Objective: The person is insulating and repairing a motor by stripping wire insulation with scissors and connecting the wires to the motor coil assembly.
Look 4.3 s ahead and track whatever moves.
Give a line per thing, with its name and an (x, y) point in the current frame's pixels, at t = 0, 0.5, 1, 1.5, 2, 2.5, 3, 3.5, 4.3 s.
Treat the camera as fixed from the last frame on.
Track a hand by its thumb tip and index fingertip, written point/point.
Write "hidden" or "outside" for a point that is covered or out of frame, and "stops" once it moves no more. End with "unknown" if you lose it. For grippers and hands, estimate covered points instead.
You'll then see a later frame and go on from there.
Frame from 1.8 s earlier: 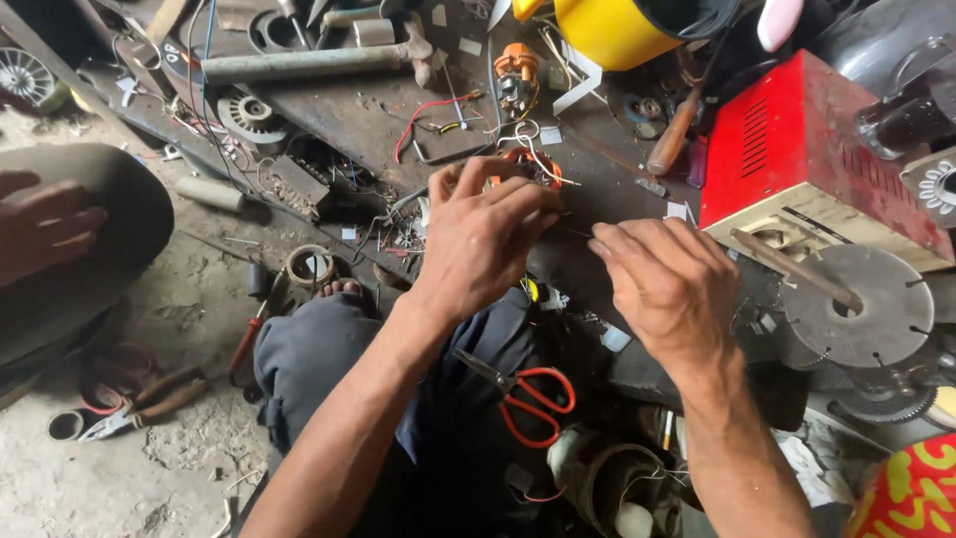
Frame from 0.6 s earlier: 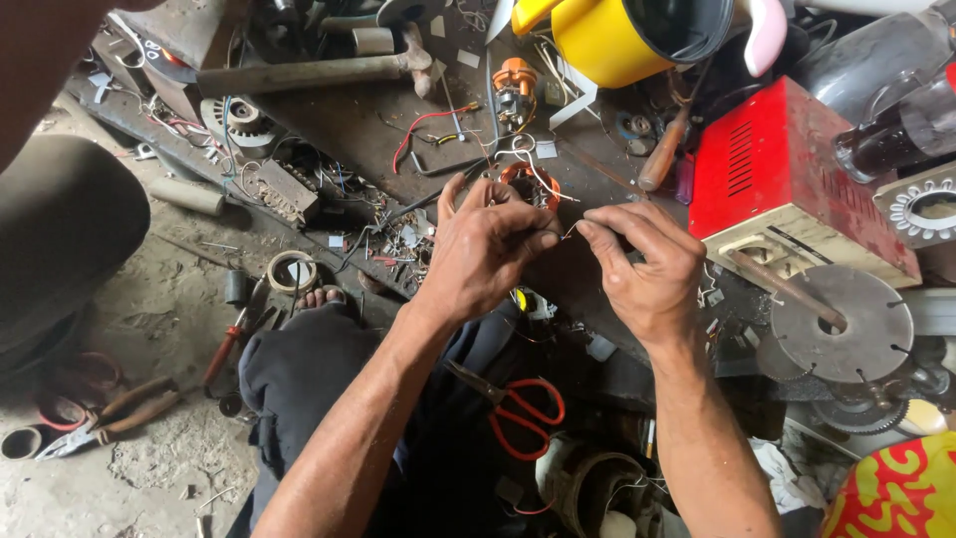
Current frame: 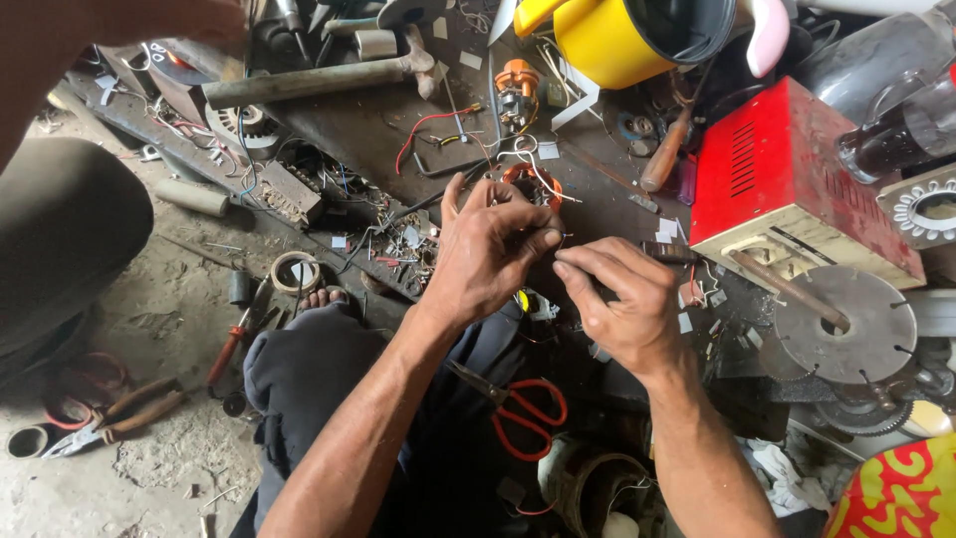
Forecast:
right hand: (561, 255)/(556, 256) (569, 253)/(567, 259) (575, 254)/(568, 260) (576, 259)/(570, 264) (578, 262)/(574, 265) (582, 251)/(577, 252) (584, 244)/(580, 244) (575, 264)/(569, 265) (583, 257)/(578, 260)

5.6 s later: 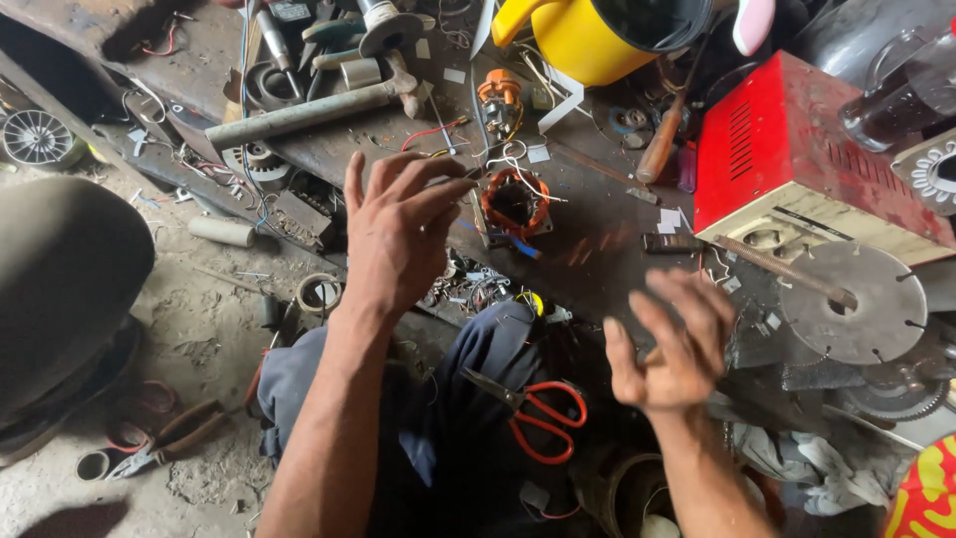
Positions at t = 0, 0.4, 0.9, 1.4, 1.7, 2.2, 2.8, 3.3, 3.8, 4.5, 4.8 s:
small capacitor with red wire: (533, 495) (533, 495) (533, 495) (533, 495) (533, 495) (533, 495) (533, 495) (533, 495) (533, 495) (533, 495) (549, 480)
left hand: (459, 205)/(476, 185) (390, 185)/(378, 149) (316, 205)/(300, 173) (354, 199)/(346, 173) (364, 204)/(357, 175) (365, 210)/(361, 182) (367, 217)/(362, 191) (377, 222)/(372, 193) (385, 223)/(380, 193) (470, 317)/(482, 304) (545, 445)/(563, 426)
right hand: (604, 317)/(625, 292) (542, 420)/(541, 394) (546, 435)/(546, 400) (542, 434)/(544, 403) (544, 434)/(545, 403) (546, 435)/(547, 401) (549, 437)/(548, 401) (551, 436)/(549, 399) (572, 427)/(574, 399) (567, 511)/(566, 486) (574, 481)/(567, 484)

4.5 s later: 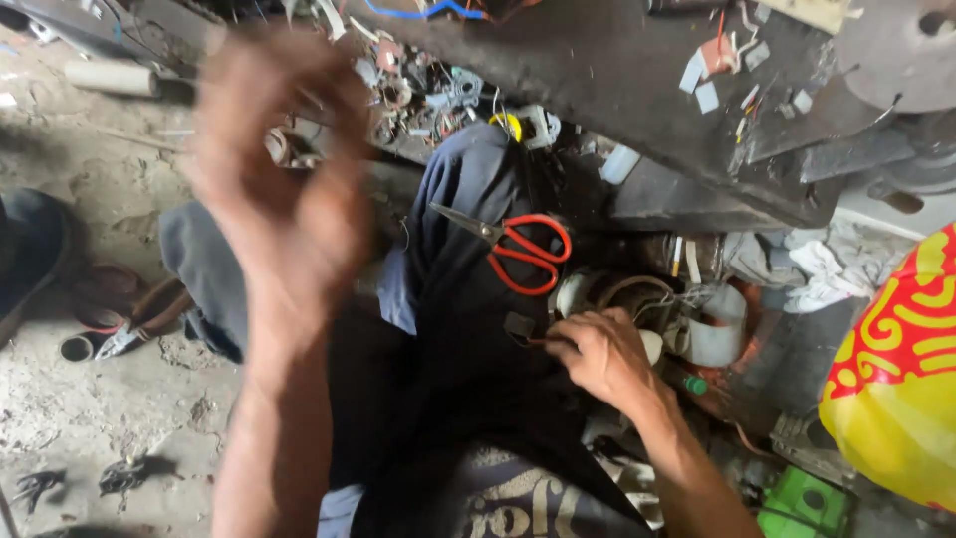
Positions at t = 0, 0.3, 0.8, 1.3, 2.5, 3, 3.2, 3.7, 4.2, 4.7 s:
red-handled scissors: (508, 242) (508, 242) (508, 242) (537, 289) (521, 276) (513, 283) (498, 306) (486, 307) (532, 292) (495, 368)
small capacitor with red wire: (520, 326) (527, 326) (501, 265) (465, 243) (470, 243) (467, 254) (473, 244) (469, 252) (412, 262) (503, 292)
left hand: (362, 114)/(367, 81) (508, 288)/(528, 263) (515, 271)/(522, 263) (479, 240)/(493, 244) (490, 249)/(497, 264) (483, 250)/(489, 272) (469, 249)/(478, 267) (461, 252)/(473, 257) (416, 276)/(425, 277) (483, 318)/(491, 302)
right hand: (550, 354)/(549, 331) (554, 324)/(548, 328) (573, 229)/(562, 223) (520, 300)/(540, 286) (488, 308)/(532, 270) (476, 320)/(523, 279) (475, 315)/(479, 303) (514, 295)/(488, 329) (536, 290)/(539, 272) (527, 300)/(510, 275)

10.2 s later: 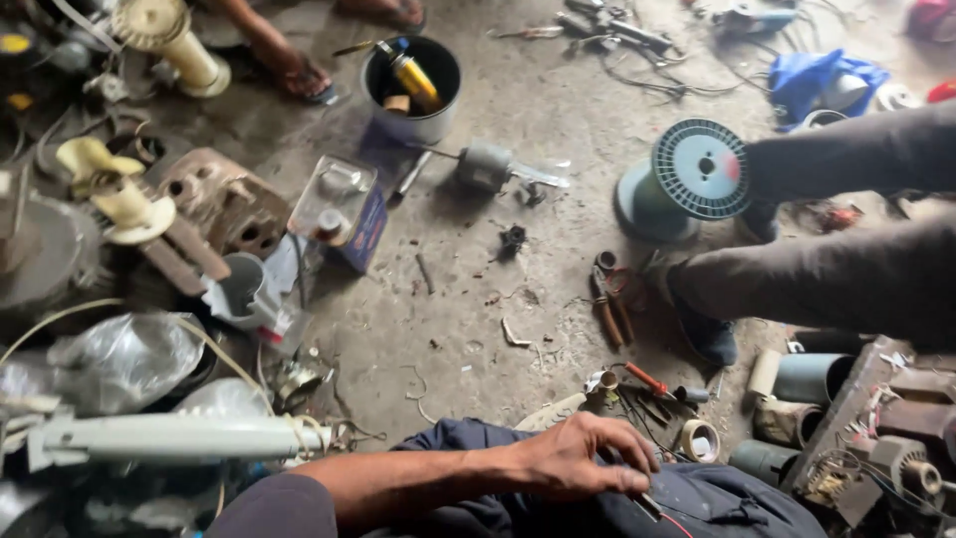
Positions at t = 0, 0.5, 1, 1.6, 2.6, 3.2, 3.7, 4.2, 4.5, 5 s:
small capacitor with red wire: (650, 507) (665, 495) (674, 488) (669, 525) outside outside outside outside outside outside
metal winding jig with cream plastic formers: (142, 217) (142, 217) (167, 236) (593, 304) (812, 435) hidden hidden hidden hidden hidden
left hand: (635, 488)/(643, 481) (528, 387)/(533, 381) (194, 261)/(202, 290) (525, 316)/(520, 321) outside outside outside outside outside outside

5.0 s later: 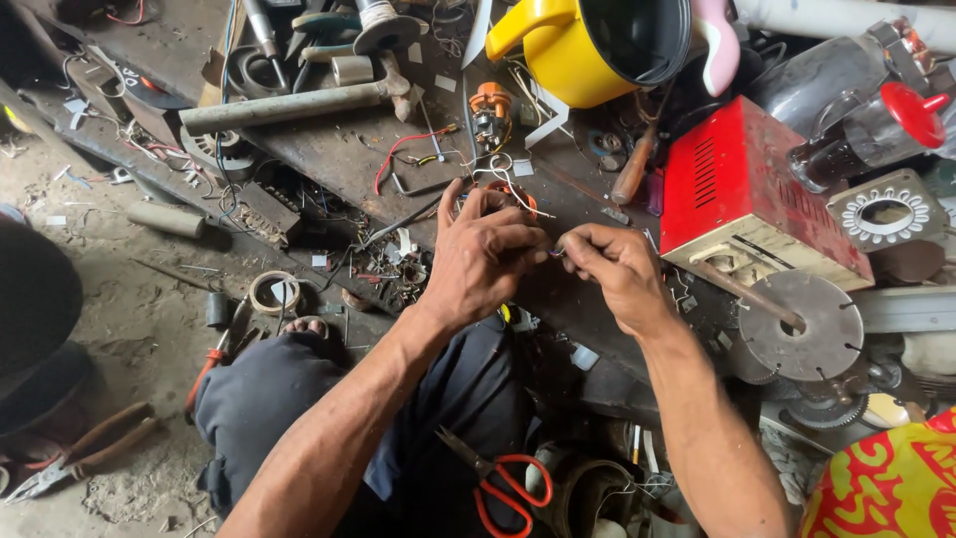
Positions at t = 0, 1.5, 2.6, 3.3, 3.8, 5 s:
right hand: (565, 238)/(556, 250) (557, 257)/(559, 258) (559, 257)/(559, 261) (563, 255)/(559, 266) (558, 259)/(561, 266) (574, 342)/(580, 334)

